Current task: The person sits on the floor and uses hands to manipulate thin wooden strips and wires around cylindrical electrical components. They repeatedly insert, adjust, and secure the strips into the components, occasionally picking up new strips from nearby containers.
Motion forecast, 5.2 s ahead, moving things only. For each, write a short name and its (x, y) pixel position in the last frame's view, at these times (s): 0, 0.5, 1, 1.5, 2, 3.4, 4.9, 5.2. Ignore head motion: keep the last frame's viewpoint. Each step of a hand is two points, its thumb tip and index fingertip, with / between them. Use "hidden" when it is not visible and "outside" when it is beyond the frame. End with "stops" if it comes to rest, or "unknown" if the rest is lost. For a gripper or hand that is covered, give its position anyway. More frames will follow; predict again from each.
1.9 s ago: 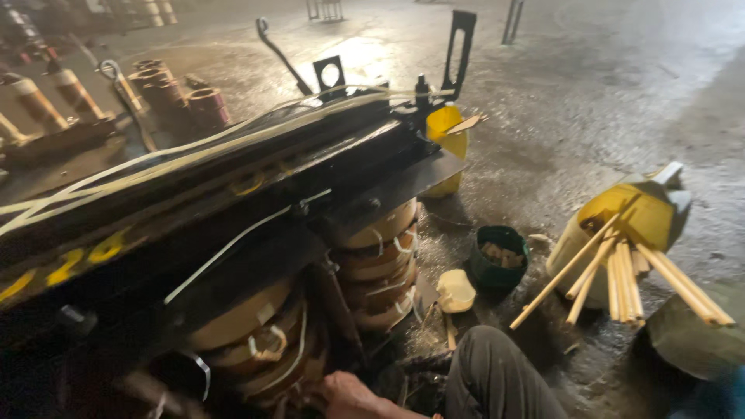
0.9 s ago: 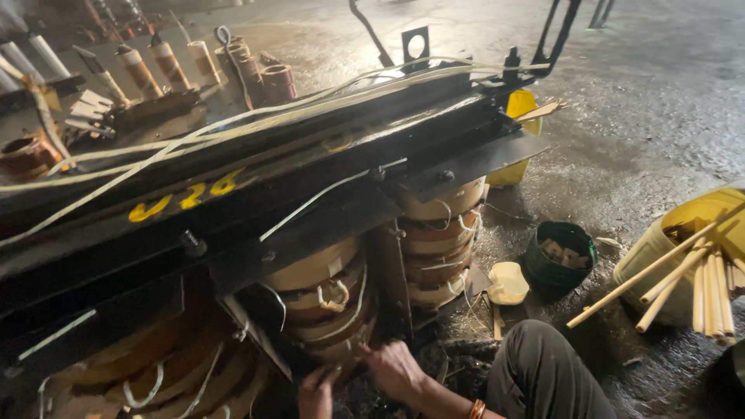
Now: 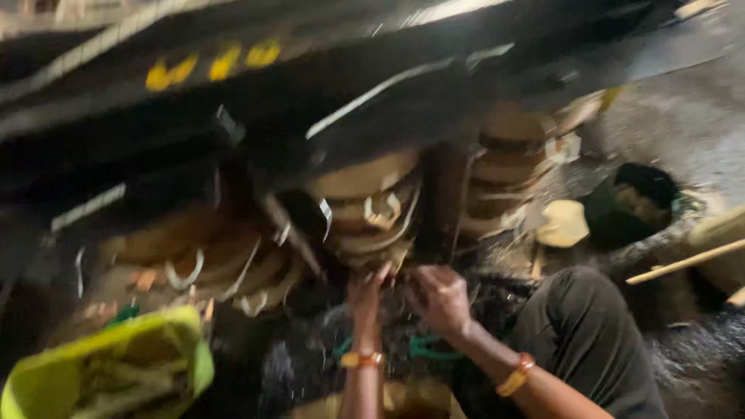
short tan paper strip: (393, 263) (396, 250) (379, 264) (379, 258) (404, 238) (387, 252) (405, 250) (404, 250)
left hand: (386, 268)/(388, 275) (381, 266)/(379, 253) (376, 272)/(363, 266) (361, 254)/(367, 256) (389, 254)/(391, 249) (386, 253)/(381, 250) (392, 254)/(387, 245) (397, 254)/(394, 253)
right hand: (411, 290)/(414, 278) (399, 298)/(392, 251) (402, 272)/(393, 257) (390, 269)/(393, 259) (405, 276)/(403, 248) (410, 275)/(401, 251) (410, 260)/(400, 235) (437, 301)/(429, 254)

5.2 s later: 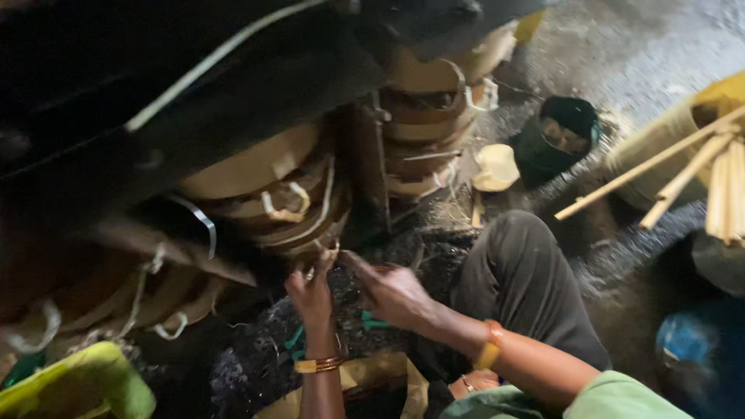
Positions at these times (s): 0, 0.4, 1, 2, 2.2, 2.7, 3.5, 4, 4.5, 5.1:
short tan paper strip: (331, 250) (335, 252) (342, 247) (340, 245) (341, 238) (329, 240) (340, 240) (330, 243) stops
left hand: (323, 257)/(321, 255) (333, 242)/(332, 249) (324, 246)/(326, 244) (343, 255)/(339, 244) (331, 258)/(322, 245) (322, 251)/(317, 245) (322, 254)/(317, 244) (323, 250)/(314, 246) (325, 249)/(319, 236) (328, 244)/(323, 235)
right hand: (369, 301)/(354, 254) (484, 176)/(501, 161) (484, 166)/(492, 154) (338, 261)/(319, 256) (335, 237)/(322, 238) (322, 238)/(315, 230) (343, 259)/(323, 234) (332, 249)/(321, 235) (335, 236)/(322, 232) (339, 246)/(319, 233)

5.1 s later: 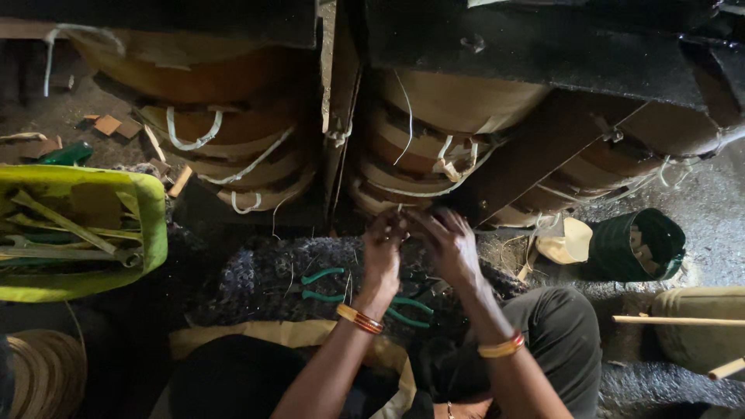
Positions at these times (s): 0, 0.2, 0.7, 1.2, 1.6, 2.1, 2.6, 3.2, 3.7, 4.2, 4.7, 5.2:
folded tan paper strip: hidden hidden hidden hidden (528, 392) (575, 400) (599, 398) outside (642, 401) (646, 404) (635, 399) (645, 395)
long tan paper strip: (297, 333) (297, 333) (297, 333) (304, 346) (294, 350) (287, 350) (293, 355) (308, 336) stops
short tan paper strip: (403, 221) (402, 219) (409, 220) (423, 218) (423, 218) (423, 218) (423, 218) (423, 218) (423, 218) (423, 218) (423, 218) hidden
left hand: (404, 224)/(403, 213) (404, 227)/(401, 212) (419, 230)/(407, 226) (439, 383)/(451, 369) (493, 375)/(484, 369) (506, 380)/(499, 372) (524, 361)/(516, 358) outside/(628, 396) (591, 372)/(593, 366) (595, 375)/(607, 373) (607, 379)/(610, 374) (578, 367)/(580, 362)
right hand: (424, 233)/(416, 211) (430, 227)/(420, 217) (442, 280)/(457, 245) outside/(485, 406) (580, 398)/(569, 401) outside/(642, 402) outside/(678, 416) outside outside outside (675, 416)/(668, 407) (731, 383)/(725, 369)

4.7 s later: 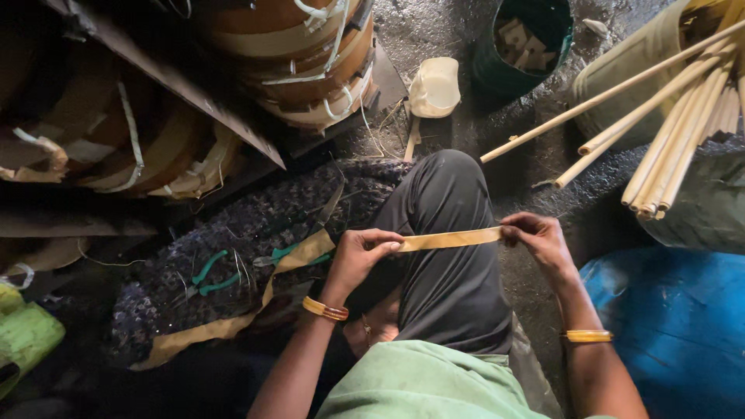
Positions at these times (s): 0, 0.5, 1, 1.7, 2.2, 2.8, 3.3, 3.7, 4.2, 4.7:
small cream plastic cup: (434, 87) (434, 87) (434, 87) (432, 86) (483, 127) (495, 143) stops
folded tan paper strip: (449, 240) (450, 234) (399, 249) (340, 255) (285, 312) (257, 349) (220, 335) (188, 231) (129, 253) (73, 215)
long pale wooden sticks: (615, 91) (615, 91) (683, 60) (532, 72) stops
left hand: (395, 245)/(400, 239) (376, 245)/(380, 239) (316, 290)/(342, 283) (263, 307)/(270, 295) (211, 289)/(212, 273) (226, 281)/(231, 268) (159, 280)/(152, 256) (43, 229)/(6, 212) (42, 209)/outside (45, 218)/(20, 211)
right hand: (507, 229)/(502, 223) (541, 174)/(540, 160) (643, 106)/(634, 68) (448, 110)/(438, 93) (477, 164)/(472, 139) (274, 303)/(227, 294) (213, 261)/(193, 235) (160, 174)/(162, 176) (101, 196)/(90, 188) (86, 204)/(81, 193)

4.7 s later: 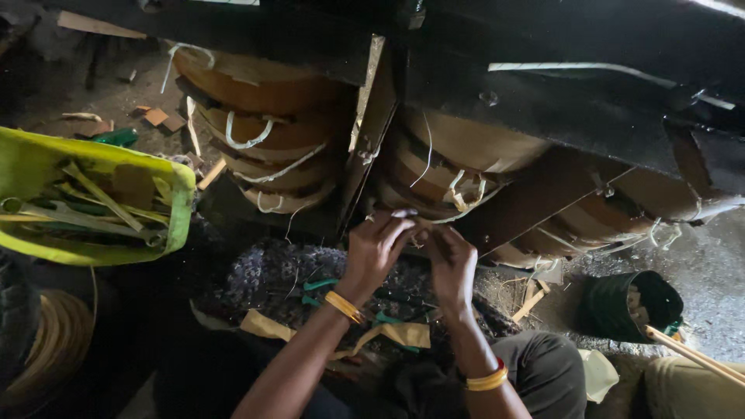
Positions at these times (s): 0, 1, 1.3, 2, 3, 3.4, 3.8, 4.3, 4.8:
folded tan paper strip: (419, 239) (425, 243) (442, 253) (475, 202) (402, 201) (426, 210) (448, 264) (464, 266) (473, 315)
left hand: (411, 230)/(413, 220) (412, 245)/(420, 226) (413, 234)/(415, 221) (419, 231)/(418, 227) (432, 247)/(438, 232) (432, 249)/(444, 234) (440, 250)/(446, 240) (436, 255)/(441, 240) (435, 237)/(438, 224)
right hand: (423, 236)/(422, 226) (429, 244)/(427, 240) (450, 235)/(440, 236) (471, 266)/(448, 253) (436, 256)/(449, 244) (439, 262)/(453, 248) (447, 272)/(459, 255) (479, 293)/(477, 297) (463, 244)/(463, 228)

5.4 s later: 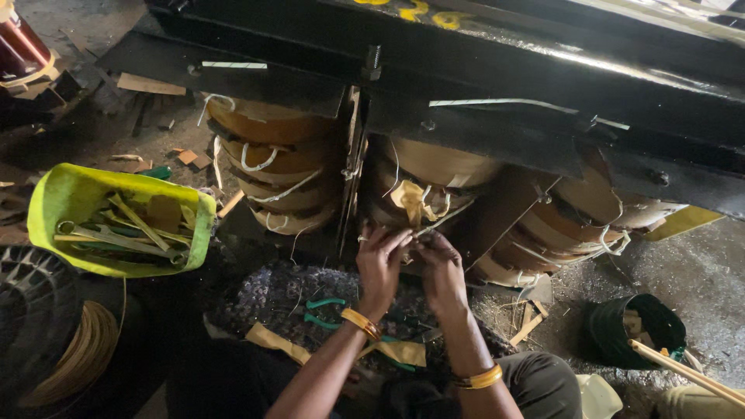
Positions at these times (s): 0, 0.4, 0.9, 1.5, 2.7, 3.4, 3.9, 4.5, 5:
folded tan paper strip: (411, 203) (417, 209) (438, 274) (446, 272) (450, 257) (440, 235) (438, 243) (452, 237) (441, 243)
left hand: (402, 242)/(407, 226) (409, 248)/(413, 234) (414, 244)/(416, 234) (416, 246)/(418, 239) (417, 235)/(412, 228) (418, 243)/(423, 232) (423, 257)/(425, 235) (428, 253)/(430, 237) (425, 254)/(432, 235)
right hand: (422, 247)/(420, 231) (423, 262)/(429, 243) (436, 293)/(445, 280) (450, 301)/(459, 290) (464, 254)/(456, 243) (432, 256)/(434, 239) (440, 260)/(454, 240) (440, 265)/(458, 246) (447, 269)/(454, 251)

